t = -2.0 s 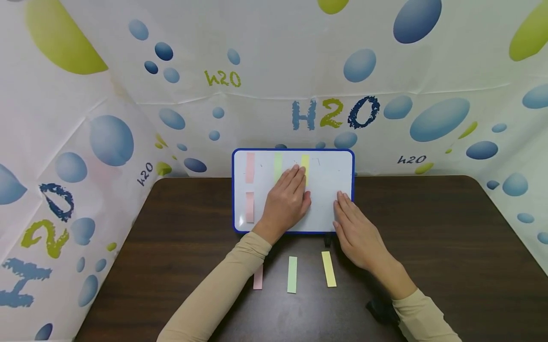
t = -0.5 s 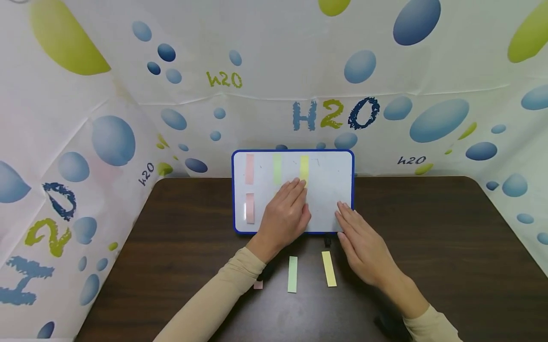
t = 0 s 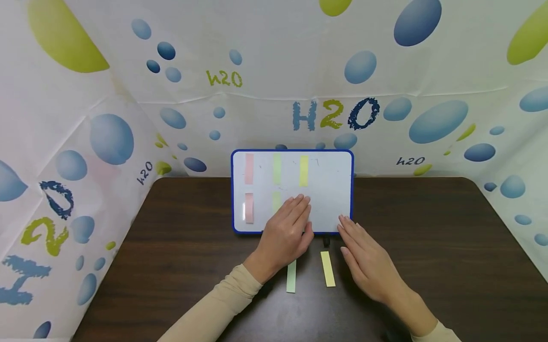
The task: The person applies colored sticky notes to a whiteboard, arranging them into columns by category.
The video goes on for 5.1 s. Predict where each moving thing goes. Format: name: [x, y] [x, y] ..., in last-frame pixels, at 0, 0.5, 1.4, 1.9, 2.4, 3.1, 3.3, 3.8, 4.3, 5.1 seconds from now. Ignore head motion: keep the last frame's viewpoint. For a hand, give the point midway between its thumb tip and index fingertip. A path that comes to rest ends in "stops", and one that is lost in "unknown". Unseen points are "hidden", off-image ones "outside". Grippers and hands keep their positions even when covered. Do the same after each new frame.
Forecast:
left hand: [303, 214] [308, 229] [321, 267] [321, 271] [321, 272] [320, 268] [320, 266] [322, 270] [319, 264] [322, 263]
right hand: [333, 237] [338, 244] [327, 268] [326, 274] [324, 276] [328, 271] [327, 274] [324, 276] [322, 278] [322, 280]

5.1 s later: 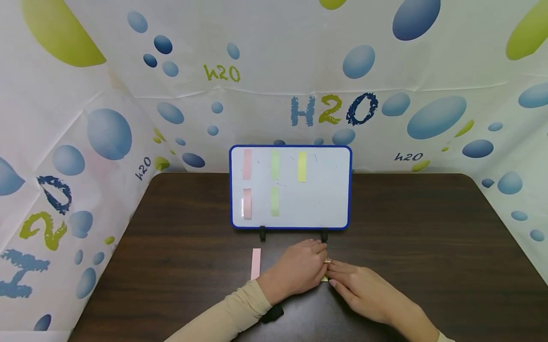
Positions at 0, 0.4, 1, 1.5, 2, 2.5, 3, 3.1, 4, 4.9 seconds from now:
yellow sticky note: [327, 260] [326, 259] [325, 256] [324, 253] [324, 251] [324, 249] [323, 245] [323, 243] [314, 220] [303, 205]
left hand: [320, 258] [318, 257] [318, 253] [318, 253] [318, 248] [317, 245] [317, 242] [317, 240] [308, 218] [296, 203]

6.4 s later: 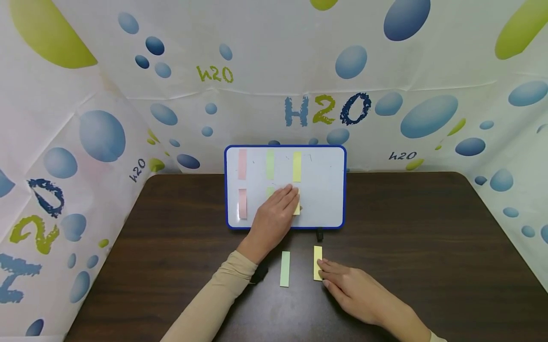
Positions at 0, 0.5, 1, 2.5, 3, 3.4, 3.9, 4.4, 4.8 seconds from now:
right hand: [313, 277] [313, 276] [311, 269] [317, 213] [314, 201] stops

